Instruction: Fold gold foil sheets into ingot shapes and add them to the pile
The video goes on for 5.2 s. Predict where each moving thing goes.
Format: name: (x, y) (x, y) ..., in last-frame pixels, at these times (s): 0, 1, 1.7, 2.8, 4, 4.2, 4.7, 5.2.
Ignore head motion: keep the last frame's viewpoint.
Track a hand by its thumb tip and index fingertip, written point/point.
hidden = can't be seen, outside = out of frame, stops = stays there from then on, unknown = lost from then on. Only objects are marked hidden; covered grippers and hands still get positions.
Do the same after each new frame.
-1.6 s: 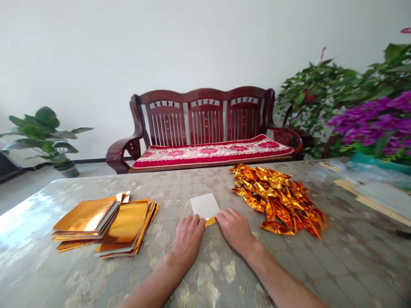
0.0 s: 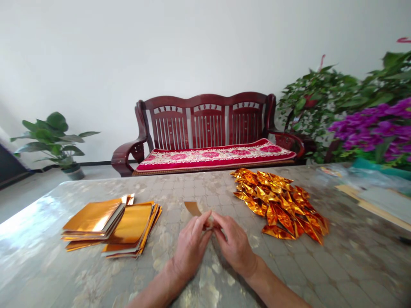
gold foil sheet with white back: (195, 210) (211, 215) stops
left hand: (209, 229)/(211, 215) (202, 227)/(204, 230) (200, 223)/(197, 230) (199, 224)/(195, 231) (200, 226)/(195, 230) (201, 225)/(195, 230) (204, 228)/(210, 225) (208, 243)/(215, 233)
right hand: (219, 228)/(212, 214) (218, 226)/(215, 228) (221, 223)/(220, 227) (222, 225)/(223, 229) (222, 224)/(223, 229) (222, 224)/(223, 229) (221, 225)/(223, 225) (217, 236)/(212, 233)

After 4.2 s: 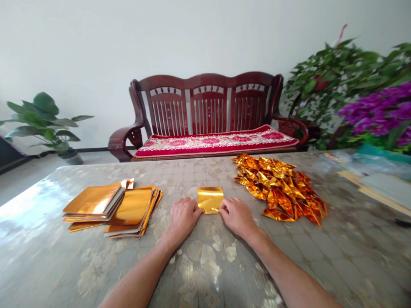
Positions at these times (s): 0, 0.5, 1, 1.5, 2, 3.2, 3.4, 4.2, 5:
left hand: (201, 208)/(195, 213) (205, 211)/(211, 208) (208, 224)/(215, 215) (198, 222)/(202, 217) (205, 214)/(203, 216) (213, 218)/(211, 222) (216, 221)/(216, 226) (200, 208)/(205, 206) (203, 209)/(202, 214)
right hand: (222, 208)/(223, 212) (221, 208)/(224, 208) (217, 218)/(213, 215) (226, 218)/(222, 219) (225, 210)/(224, 214) (218, 204)/(218, 191) (218, 207)/(217, 192) (223, 205)/(217, 204) (217, 211)/(217, 214)

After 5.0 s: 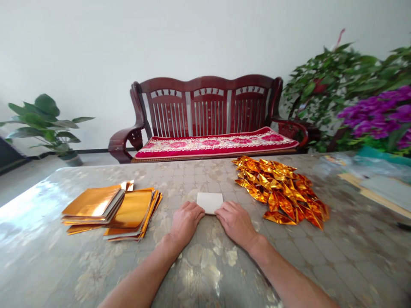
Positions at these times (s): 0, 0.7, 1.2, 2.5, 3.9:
left hand: (204, 212)/(203, 216) (201, 208)/(197, 213) (202, 207)/(197, 212) (203, 210)/(206, 210) (212, 233)/(208, 213)
right hand: (218, 214)/(217, 216) (218, 208)/(218, 212) (219, 209)/(219, 211) (219, 209)/(218, 211) (219, 208)/(219, 193)

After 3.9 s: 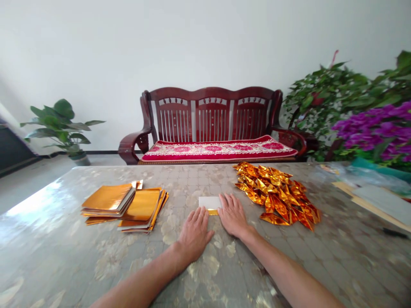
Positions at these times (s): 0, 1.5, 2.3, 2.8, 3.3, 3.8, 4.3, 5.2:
gold foil sheet with white back: (210, 205) (212, 215) (211, 215) (210, 218) (213, 216) (213, 215) (215, 215) (216, 211)
left hand: (213, 230)/(210, 212) (205, 216)/(207, 206) (203, 230)/(207, 219) (199, 222)/(209, 212) (199, 213)/(212, 202) (199, 210)/(211, 198) (214, 229)/(215, 213) (207, 217)/(211, 215)
right hand: (220, 208)/(220, 195) (213, 233)/(209, 235) (212, 228)/(205, 228) (222, 217)/(210, 213) (228, 213)/(218, 208) (225, 212)/(218, 210) (223, 216)/(221, 213) (223, 220)/(224, 213)

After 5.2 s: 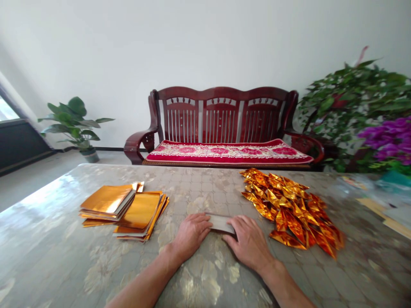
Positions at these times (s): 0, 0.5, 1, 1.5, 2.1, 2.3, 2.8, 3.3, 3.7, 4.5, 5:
left hand: (209, 229)/(213, 227) (202, 232)/(206, 228) (205, 223)/(207, 226) (204, 220)/(203, 223) (206, 217)/(206, 218) (205, 216)/(205, 219) (204, 216)/(204, 219) stops
right hand: (226, 235)/(228, 226) (234, 233)/(231, 235) (231, 224)/(230, 228) (229, 219)/(231, 226) (230, 219)/(231, 225) (229, 219)/(230, 225) (228, 219)/(230, 224) (229, 220)/(230, 224) (229, 220)/(231, 221) (229, 220)/(230, 222) (228, 221)/(227, 219)

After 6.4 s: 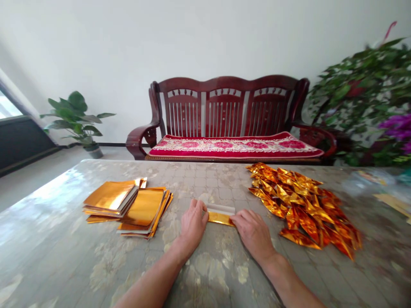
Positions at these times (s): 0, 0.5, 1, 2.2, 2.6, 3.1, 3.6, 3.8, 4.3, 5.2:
left hand: (205, 212)/(205, 210) (205, 222)/(209, 220) (205, 227)/(212, 215) (225, 241)/(223, 219) (220, 240)/(218, 217) (222, 244)/(216, 224) (215, 231)/(218, 236) (216, 232)/(219, 236) (215, 235)/(218, 236) (213, 221)/(214, 212)
right hand: (234, 219)/(231, 221) (235, 219)/(231, 220) (236, 220)/(230, 220) (227, 232)/(220, 223) (230, 234)/(224, 220) (236, 227)/(230, 217) (228, 231)/(224, 234) (227, 233)/(222, 234) (225, 231)/(223, 237) (225, 228)/(224, 230)

